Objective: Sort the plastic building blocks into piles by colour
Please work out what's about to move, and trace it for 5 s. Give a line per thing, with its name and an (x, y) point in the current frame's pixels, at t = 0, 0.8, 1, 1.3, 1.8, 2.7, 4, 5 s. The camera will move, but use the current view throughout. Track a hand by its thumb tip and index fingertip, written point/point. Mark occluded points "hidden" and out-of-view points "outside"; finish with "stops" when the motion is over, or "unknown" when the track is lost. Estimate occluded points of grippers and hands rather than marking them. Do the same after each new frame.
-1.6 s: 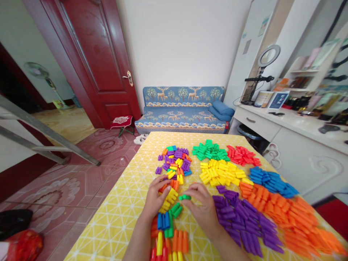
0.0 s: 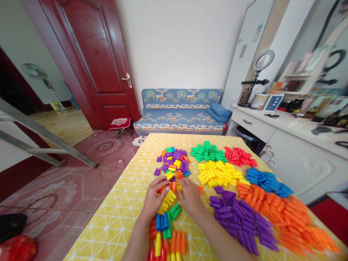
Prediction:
yellow building block: (178, 186) (223, 168) (226, 169) hidden hidden hidden hidden hidden
orange building block: (201, 189) (201, 189) (201, 189) (201, 189) (197, 192) (187, 199) (187, 207) (262, 186)
orange building block: (173, 186) (173, 186) (173, 186) (173, 186) (173, 186) (189, 191) hidden hidden
right hand: (181, 189)/(176, 182) (221, 167)/(221, 165) (223, 168)/(222, 165) (205, 181)/(200, 177) (203, 193)/(196, 190) (192, 196)/(190, 185) (207, 214)/(193, 202) (268, 187)/(269, 181)

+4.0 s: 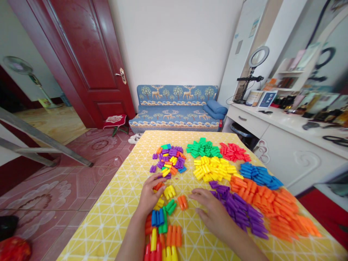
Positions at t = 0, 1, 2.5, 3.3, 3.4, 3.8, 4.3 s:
orange building block: (183, 202) (254, 180) hidden hidden hidden hidden hidden
yellow building block: (170, 192) (170, 192) (169, 190) (223, 162) hidden hidden hidden
left hand: (164, 186)/(167, 180) (164, 185)/(167, 180) (163, 184)/(167, 180) (163, 184)/(167, 180) (163, 184)/(167, 180) (163, 182)/(166, 179) (152, 177)/(156, 171)
right hand: (201, 208)/(189, 197) (260, 180)/(261, 175) (168, 194)/(168, 187) (223, 158)/(223, 159) (224, 160)/(224, 161) (204, 173)/(202, 169) (182, 192)/(182, 183)

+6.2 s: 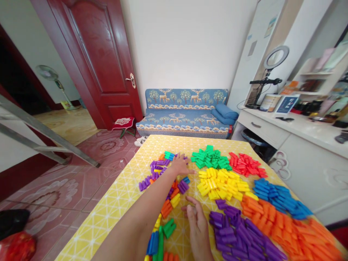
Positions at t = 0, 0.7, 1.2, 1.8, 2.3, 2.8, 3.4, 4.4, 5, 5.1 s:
blue building block: (171, 157) (171, 157) (175, 160) (183, 200) (186, 205) (181, 207) (200, 201) hidden hidden hidden
green building block: (167, 155) (167, 155) (170, 170) (175, 197) (164, 194) (168, 209) (168, 209) (168, 209) (172, 207) (181, 203)
bunch of mixed-colour building blocks: (173, 187) (165, 191) (156, 193) stops
left hand: (196, 173)/(192, 161) (180, 171)/(180, 170) (175, 165)/(179, 160) (178, 201)/(188, 190) (165, 195)/(168, 186) (152, 188)/(148, 176) (155, 189)/(153, 179) stops
right hand: (190, 206)/(187, 198) (188, 206)/(185, 200) (187, 206)/(183, 201) (183, 208)/(182, 199) (187, 206)/(186, 209) (184, 208)/(183, 204) (207, 201)/(209, 194) (243, 191)/(239, 186) (176, 211)/(171, 204) (185, 209)/(180, 202)

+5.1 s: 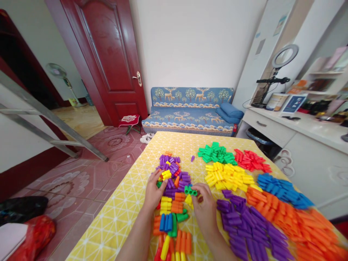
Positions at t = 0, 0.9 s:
green building block: (191, 191) (202, 178)
right hand: (195, 197)/(190, 190) (204, 181)/(203, 177)

